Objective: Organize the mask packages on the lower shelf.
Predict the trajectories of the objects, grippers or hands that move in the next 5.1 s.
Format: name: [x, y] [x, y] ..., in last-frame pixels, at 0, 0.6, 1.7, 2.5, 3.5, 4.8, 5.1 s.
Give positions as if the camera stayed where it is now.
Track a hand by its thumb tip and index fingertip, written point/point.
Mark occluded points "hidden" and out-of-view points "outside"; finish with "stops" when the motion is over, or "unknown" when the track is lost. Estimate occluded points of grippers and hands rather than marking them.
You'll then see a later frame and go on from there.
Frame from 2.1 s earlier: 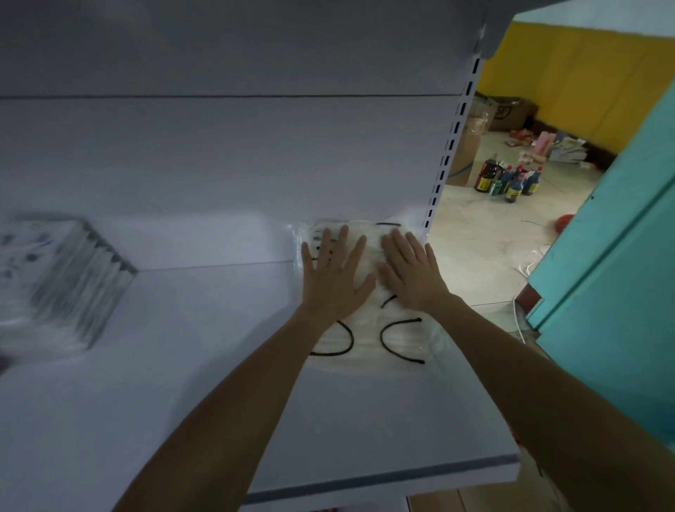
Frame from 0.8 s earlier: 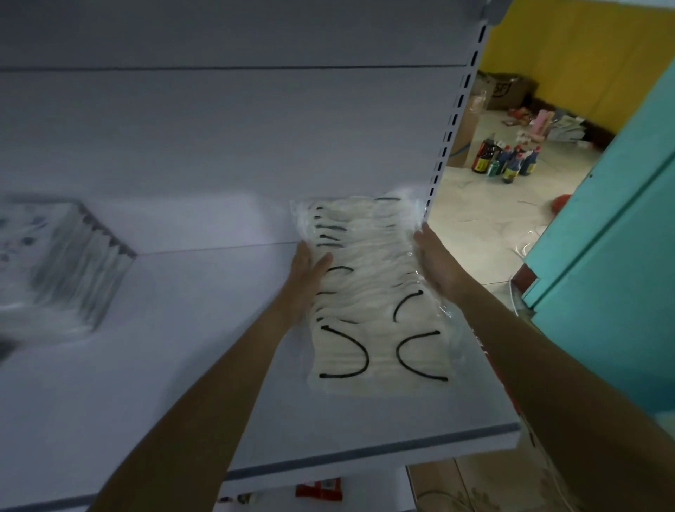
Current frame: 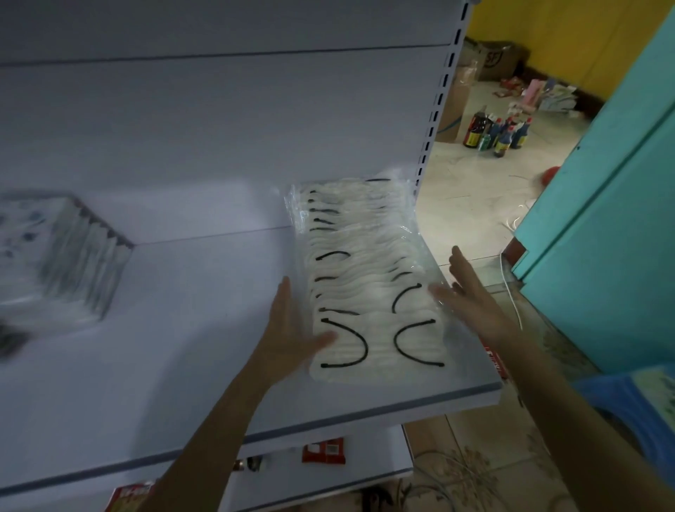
stack of white mask packs with black ear loops: [366, 277] [361, 258] [364, 268] [368, 282] [370, 290] [386, 274] [386, 274]
left hand: [340, 325]/[286, 275] [341, 323]/[321, 269] [314, 214]/[296, 216] [303, 222]/[284, 219] [320, 280]/[290, 273] outside outside
right hand: [423, 284]/[448, 244] [407, 292]/[427, 256] [410, 210]/[406, 212] [424, 210]/[407, 210] [453, 252]/[447, 244] [83, 290]/[118, 262] [23, 309]/[100, 293]

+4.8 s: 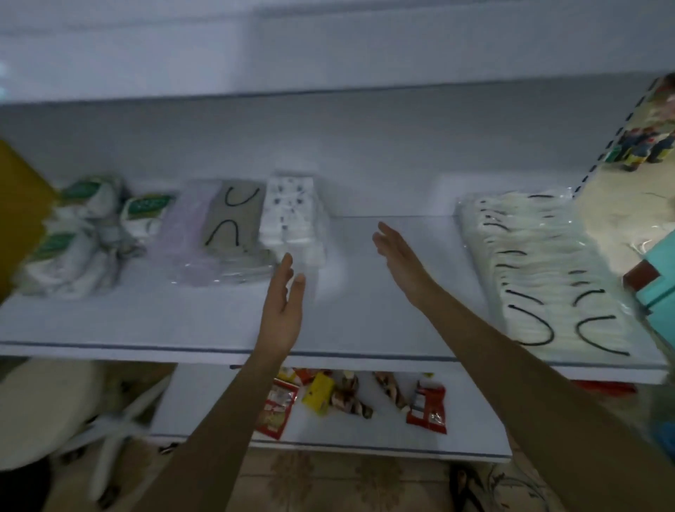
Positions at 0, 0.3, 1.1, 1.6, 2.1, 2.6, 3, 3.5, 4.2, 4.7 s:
stack of white mask packs with blue pattern: [293, 220] [293, 220] [296, 208] [296, 205] [330, 219] [328, 238] [330, 239] [372, 247] [401, 236] [420, 228]
left hand: [301, 273]/[290, 251] [261, 237]/[258, 222] [280, 214]/[286, 231] [281, 211]/[288, 227] [331, 232]/[289, 176] [312, 256]/[285, 191] [320, 260]/[295, 193] [349, 266]/[314, 206] [384, 256]/[360, 223] [402, 247]/[360, 199]
right hand: [372, 236]/[375, 223] [323, 245]/[344, 244] [288, 222]/[335, 232] [289, 227]/[339, 233] [340, 233]/[385, 196] [330, 255]/[363, 197] [329, 256]/[358, 198] [396, 260]/[401, 198] [425, 243]/[433, 184] [446, 229]/[480, 187]

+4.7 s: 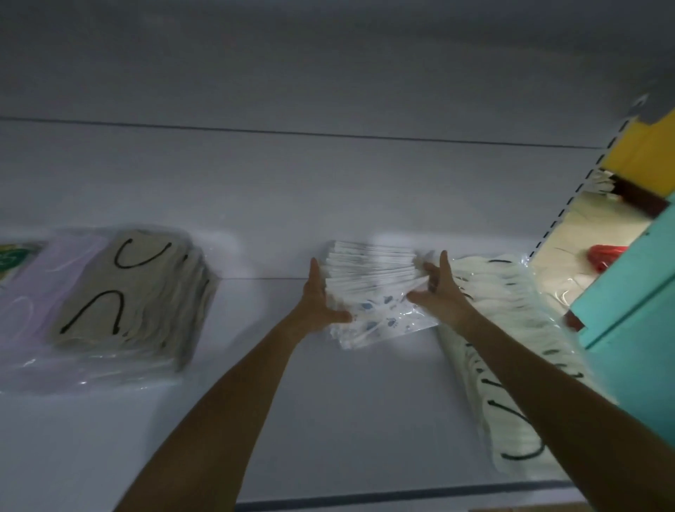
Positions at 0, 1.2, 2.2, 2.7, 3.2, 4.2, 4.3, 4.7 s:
stack of white mask packs with blue pattern: [378, 293] [373, 295] [373, 316] [374, 325] [377, 330] [382, 339] stops
left hand: [359, 323]/[307, 260] [350, 264]/[318, 249] [331, 289]/[302, 284] [331, 308]/[311, 299] [328, 318]/[300, 301] [328, 272]/[312, 273] [343, 283]/[324, 284] [333, 317]/[316, 306]
right hand: [409, 299]/[443, 250] [400, 262]/[413, 260] [420, 304]/[428, 286] [422, 322]/[421, 316] [439, 324]/[447, 307] [437, 266]/[409, 266] [439, 281]/[417, 275] [449, 302]/[437, 291]

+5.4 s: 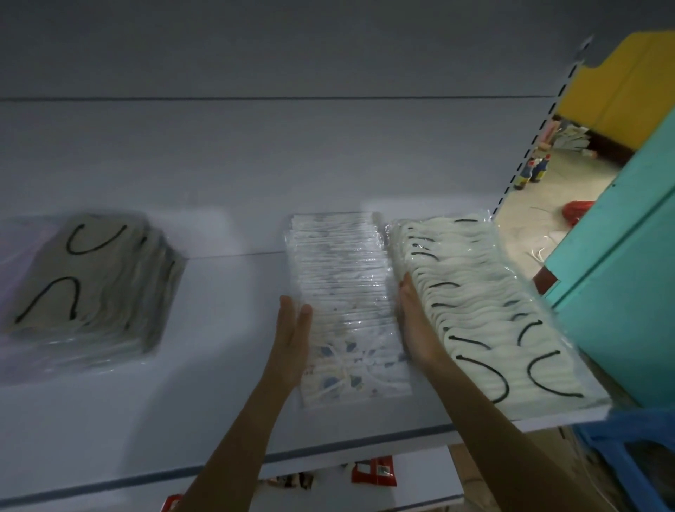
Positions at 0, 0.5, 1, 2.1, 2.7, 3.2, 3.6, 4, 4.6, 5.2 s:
stack of gray mask packs with black ear loops: [93, 285] [93, 285] [93, 285] [93, 285] [93, 285] [94, 280] [97, 278] [124, 281] [159, 310] [207, 292]
left hand: [304, 307]/[285, 293] [290, 227]/[300, 237] [270, 252]/[271, 255] [242, 305]/[228, 278] outside [45, 326]/[64, 340] [62, 314]/[91, 304] [116, 315]/[118, 290] [119, 344]/[73, 270] [152, 329]/[102, 254]
right hand: [401, 285]/[406, 268] [377, 218]/[361, 230] [398, 224]/[385, 224] [340, 290]/[354, 261] [56, 361]/[140, 319] [74, 296]/[156, 312] [41, 310]/[150, 312] [129, 320]/[185, 276] [164, 346]/[213, 260] [249, 312]/[261, 237]

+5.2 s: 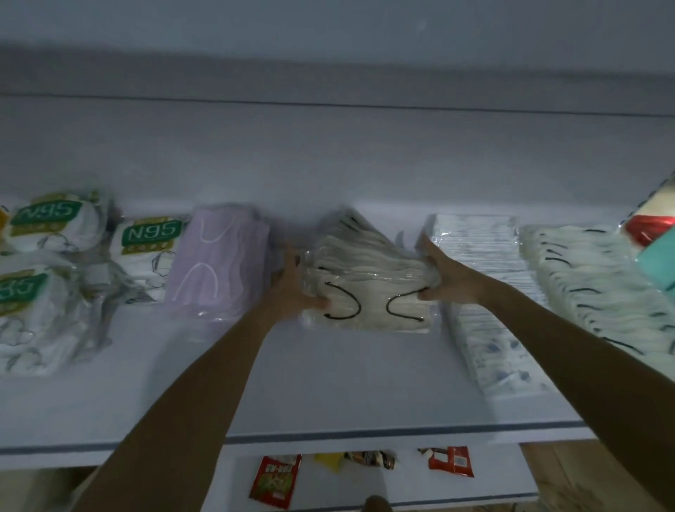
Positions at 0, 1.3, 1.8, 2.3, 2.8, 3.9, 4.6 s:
stack of gray mask packs with black ear loops: [369, 280] [365, 251] [365, 249] [365, 249] [365, 250] [365, 259] [367, 272]
left hand: [338, 308]/[283, 239] [344, 272]/[305, 221] [334, 273]/[302, 226] [311, 222]/[320, 229] [313, 222]/[323, 223] [315, 229]/[326, 232] [321, 251]/[324, 252]
right hand: [419, 301]/[424, 234] [401, 248]/[433, 218] [401, 245]/[425, 217] [423, 219]/[412, 218] [414, 237]/[413, 232] [411, 239]/[415, 238] [416, 260]/[422, 253]

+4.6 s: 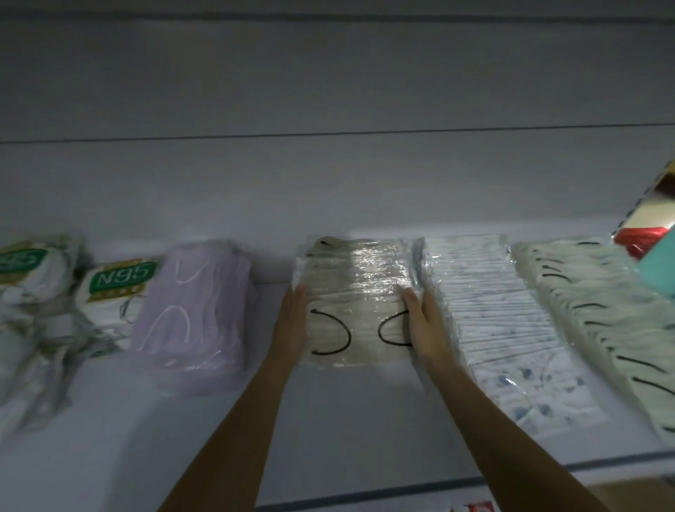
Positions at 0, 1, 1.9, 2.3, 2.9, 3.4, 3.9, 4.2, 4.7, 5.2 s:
stack of gray mask packs with black ear loops: [356, 302] [357, 317] [364, 334] [365, 338] [363, 338] [364, 338] [365, 348] [364, 348] [367, 350] [372, 354]
left hand: [304, 282]/[310, 285] [309, 322]/[306, 314] [295, 283]/[297, 286] [308, 272]/[309, 269] [306, 251]/[309, 261] [308, 260]/[309, 261] [306, 268]/[303, 259] [309, 267]/[289, 260] [308, 278]/[284, 269] [348, 315]/[333, 291]
right hand: [406, 285]/[413, 278] [417, 331]/[426, 311] [412, 252]/[409, 246] [405, 237]/[403, 247] [395, 245]/[408, 243] [405, 247]/[392, 257] [411, 242]/[409, 247] [408, 253]/[414, 246] [402, 257]/[401, 247] [389, 286]/[382, 273]

